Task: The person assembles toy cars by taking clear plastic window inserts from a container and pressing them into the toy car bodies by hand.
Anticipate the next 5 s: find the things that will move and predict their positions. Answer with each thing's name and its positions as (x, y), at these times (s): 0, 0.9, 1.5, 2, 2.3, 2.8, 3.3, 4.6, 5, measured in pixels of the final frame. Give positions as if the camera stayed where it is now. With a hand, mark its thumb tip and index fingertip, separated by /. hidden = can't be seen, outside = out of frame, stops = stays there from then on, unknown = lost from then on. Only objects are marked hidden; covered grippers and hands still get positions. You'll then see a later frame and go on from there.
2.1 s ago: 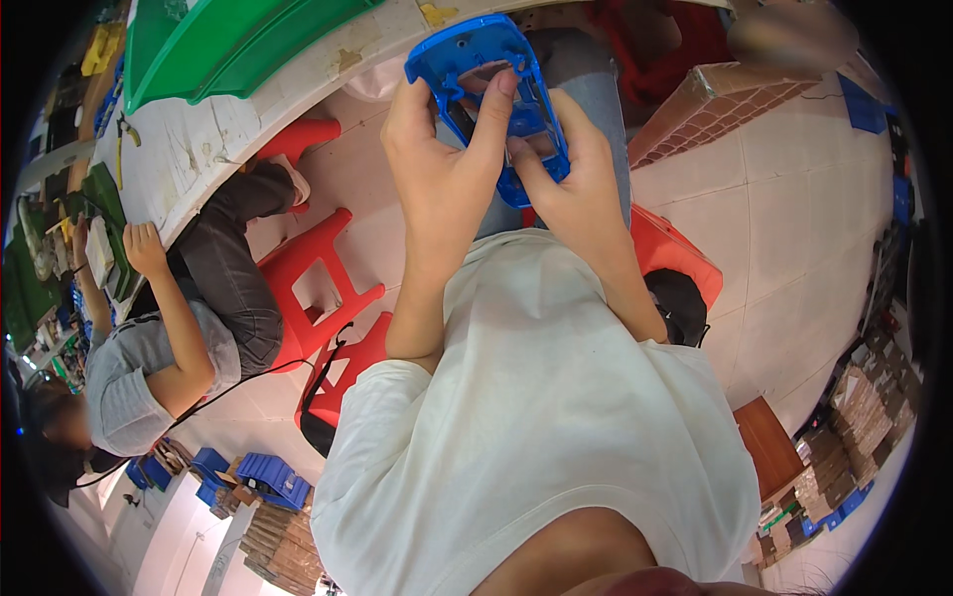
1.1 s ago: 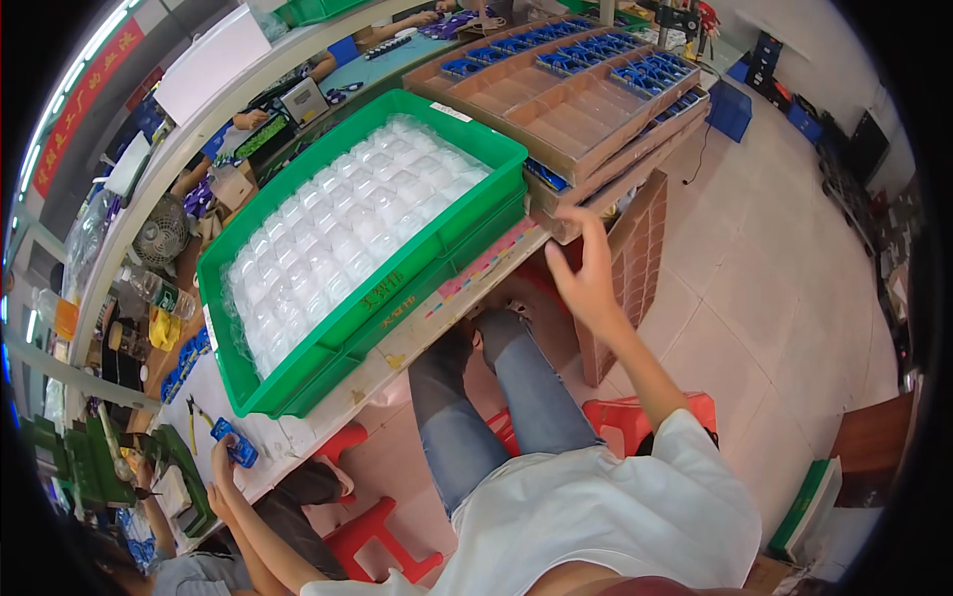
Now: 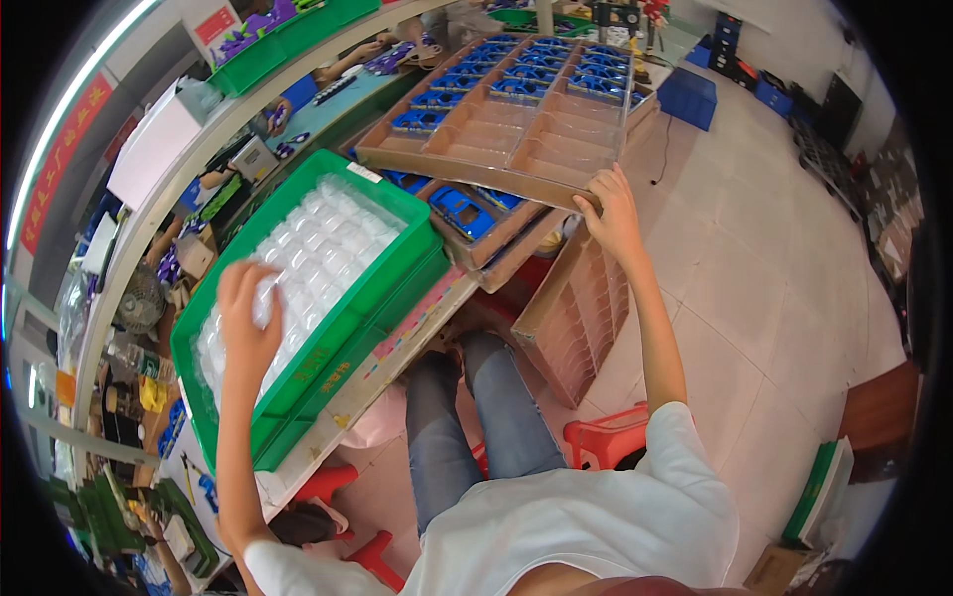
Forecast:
brown cardboard divided tray: (509, 107) (561, 146) (512, 159) stops
blue toy car body: (418, 121) (418, 121) (418, 121) (507, 210) (518, 207) (536, 160) (522, 352) (467, 422) (471, 422)
clear plastic window insert: hidden hidden hidden hidden (315, 257) (308, 233) (339, 399) (399, 464) (446, 453)
left hand: (273, 290)/(273, 275) (516, 271)/(524, 251) (555, 317)/(566, 284) (321, 267)/(323, 253) (315, 259)/(313, 244) (312, 236)/(314, 228) (347, 445)/(342, 437) (405, 497)/(401, 488) (455, 501)/(455, 483)
right hand: (582, 198)/(593, 195) (667, 209)/(669, 187) (662, 190)/(651, 167) (505, 204)/(506, 186) (497, 214)/(511, 188) (513, 174)/(526, 141) (527, 358)/(477, 345) (486, 424)/(449, 411) (467, 443)/(452, 403)

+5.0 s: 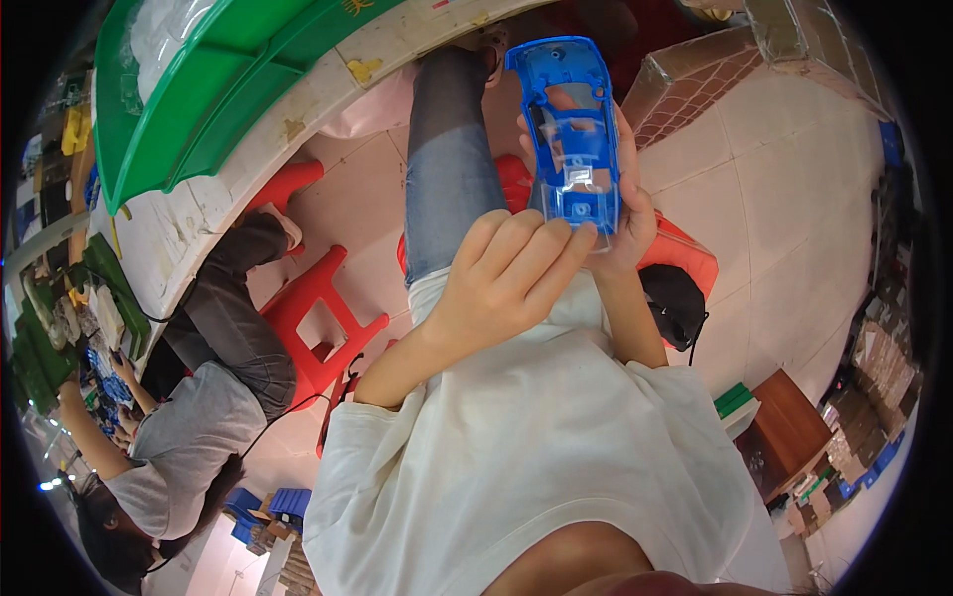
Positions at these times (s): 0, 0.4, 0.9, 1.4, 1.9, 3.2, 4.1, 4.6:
blue toy car body: (570, 134) (604, 128) (656, 169) (678, 184) (628, 238) (601, 138) (612, 138) (605, 144)
clear plastic window insert: (576, 168) (577, 206) (520, 149) (509, 147) (499, 135) (604, 166) (613, 179) (607, 170)
left hand: (552, 256)/(582, 229) (522, 251)/(531, 236) (456, 175)/(459, 163) (439, 163)/(454, 157) (428, 154)/(445, 148) (558, 243)/(592, 227) (574, 245)/(584, 240) (580, 237)/(598, 231)
right hand: (630, 171)/(602, 94) (649, 171)/(598, 83) (726, 172)/(614, 101) (724, 236)/(663, 130) (673, 292)/(598, 197) (656, 119)/(577, 88) (666, 122)/(591, 85) (662, 131)/(587, 89)

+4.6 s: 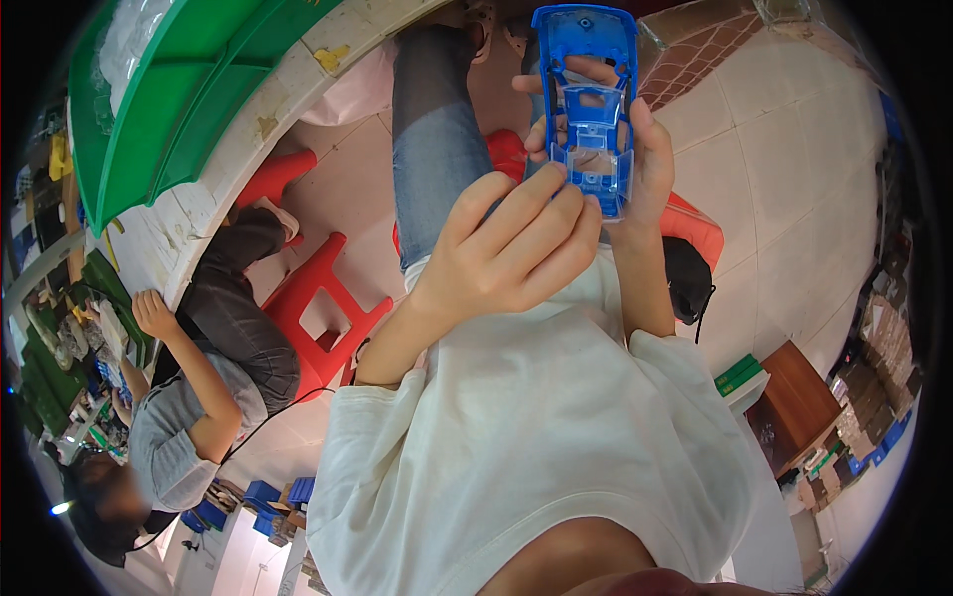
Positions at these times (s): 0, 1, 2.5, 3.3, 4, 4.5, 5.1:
blue toy car body: (590, 113) (571, 111) (543, 109) (543, 119) (553, 122) (552, 121) (547, 117)
clear plastic window insert: (591, 142) (575, 127) (548, 121) (547, 130) (556, 127) (555, 126) (551, 119)
left hand: (566, 216)/(584, 209) (546, 210)/(577, 195) (576, 201)/(546, 137) (574, 203)/(557, 129) (584, 238)/(564, 163) (591, 243)/(565, 156) (574, 247)/(560, 154)
right hand: (651, 97)/(566, 56) (629, 94)/(546, 62) (592, 98)/(534, 64) (596, 123)/(522, 79) (618, 106)/(528, 58) (620, 107)/(526, 46) (626, 120)/(528, 34)

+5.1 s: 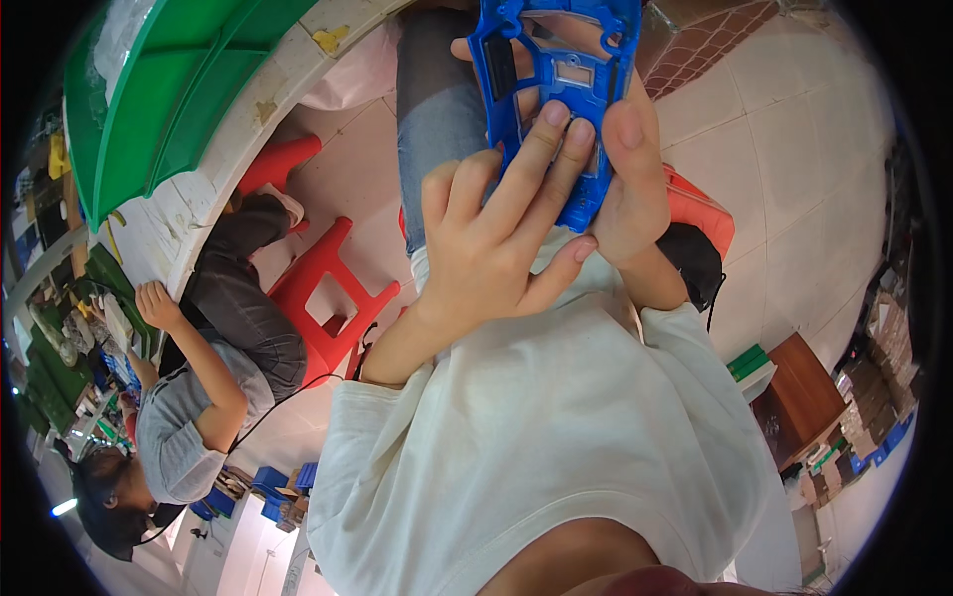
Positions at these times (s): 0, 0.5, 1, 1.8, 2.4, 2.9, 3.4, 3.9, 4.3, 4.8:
blue toy car body: (561, 95) (553, 84) (451, 85) (466, 75) (474, 71) (513, 73) (516, 77) (508, 76) (493, 86) (477, 89)
clear plastic window insert: (564, 98) (549, 85) (449, 87) (467, 74) (475, 68) (501, 70) (509, 72) (501, 71) (490, 84) (477, 88)
left hand: (588, 234)/(574, 135) (556, 199)/(518, 81) (422, 64)/(417, 24) (491, 89)/(488, 68) (489, 91)/(487, 62) (493, 88)/(500, 52) (501, 89)/(507, 56) (491, 90)/(493, 56) (474, 70)/(455, 51) (454, 62)/(437, 83)
right hand: (649, 100)/(539, 8) (631, 43)/(508, 9) (481, 122)/(472, 96) (503, 86)/(499, 89) (505, 88)/(505, 80) (520, 85)/(518, 70) (527, 91)/(533, 86) (522, 92)/(528, 87) (498, 99)/(514, 97) (493, 103)/(514, 105)

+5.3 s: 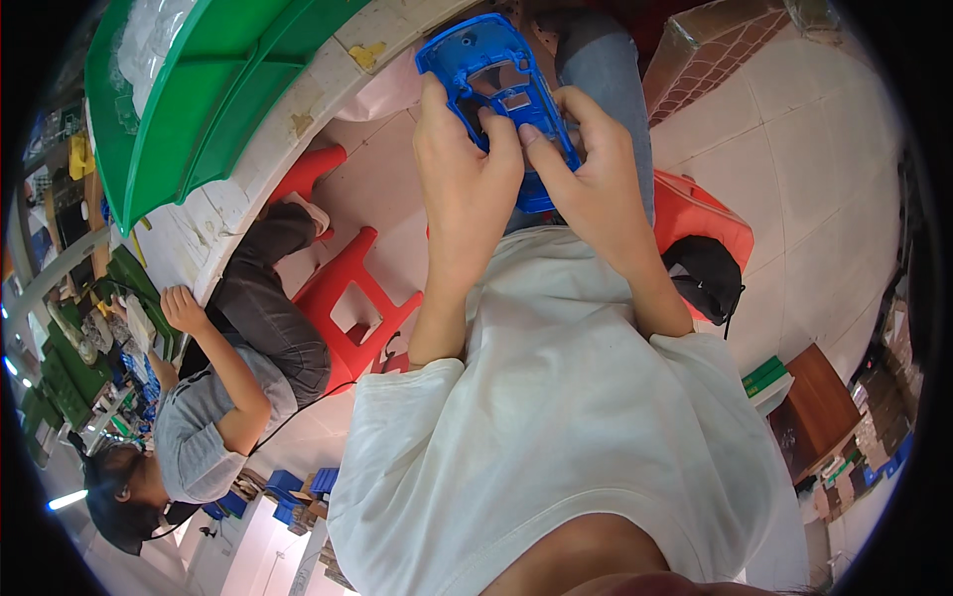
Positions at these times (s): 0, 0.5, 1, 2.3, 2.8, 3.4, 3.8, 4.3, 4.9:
blue toy car body: (502, 107) (493, 108) (488, 108) (167, 241) stops
blue toy car body: hidden hidden hidden hidden hidden (675, 117) (631, 71) (600, 118) (668, 124)
clear plastic window insert: hidden hidden hidden hidden (134, 45) outside outside (341, 139) (503, 117)
left hand: (491, 102)/(463, 81) (485, 82)/(475, 83) (478, 76)/(458, 83) (126, 49)/(119, 42) (165, 7)/(149, 27) (269, 96)/(260, 59) (434, 95)/(448, 62) (325, 169)/(329, 157) (443, 172)/(447, 155)
right hand: (524, 131)/(542, 127) (540, 145)/(535, 136) (505, 165)/(531, 124) unknown

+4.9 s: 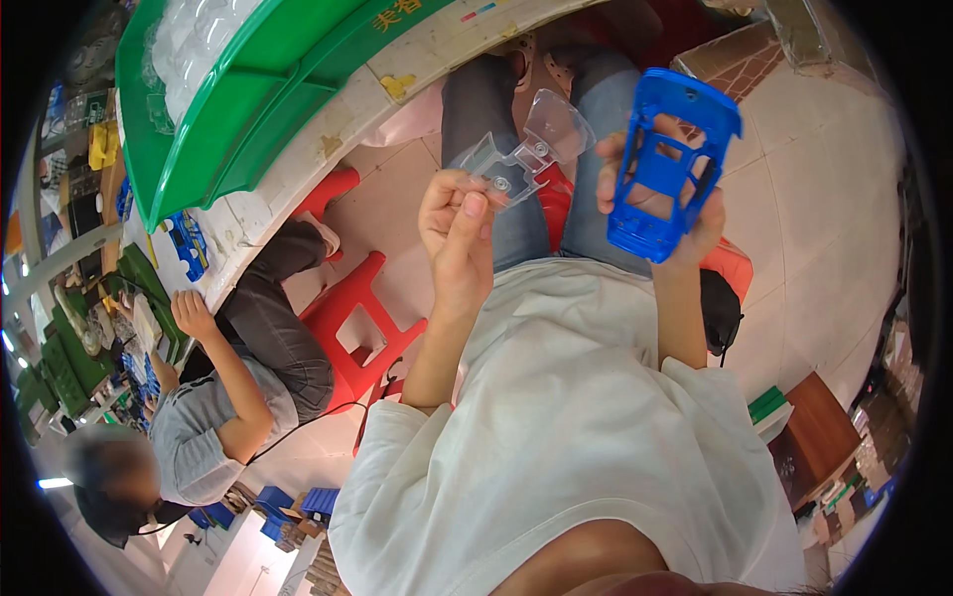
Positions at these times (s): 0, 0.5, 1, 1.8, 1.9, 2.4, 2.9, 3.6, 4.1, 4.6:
blue toy car body: (670, 164) (681, 174) (685, 155) (661, 162) (652, 153) (680, 177) (656, 149) (636, 146) (664, 160) (636, 162)
clear plastic window insert: (524, 153) (542, 160) (463, 141) (401, 180) (411, 132) (532, 160) (542, 160) (536, 167) (547, 153) (539, 132)
left hand: (469, 201)/(472, 186) (487, 192)/(492, 178) (412, 188)/(431, 172) (403, 212)/(398, 196) (411, 160)/(412, 157) (492, 206)/(489, 188) (498, 204)/(501, 187) (490, 199)/(497, 188) (495, 185)/(507, 170) (502, 176)/(542, 210)
right hand: (735, 194)/(632, 103) (742, 188)/(634, 118) (747, 172)/(652, 102) (713, 161)/(629, 114) (704, 153)/(621, 108) (746, 187)/(639, 118) (711, 169)/(617, 104) (689, 145)/(608, 108) (720, 146)/(625, 117) (687, 139)/(595, 120)

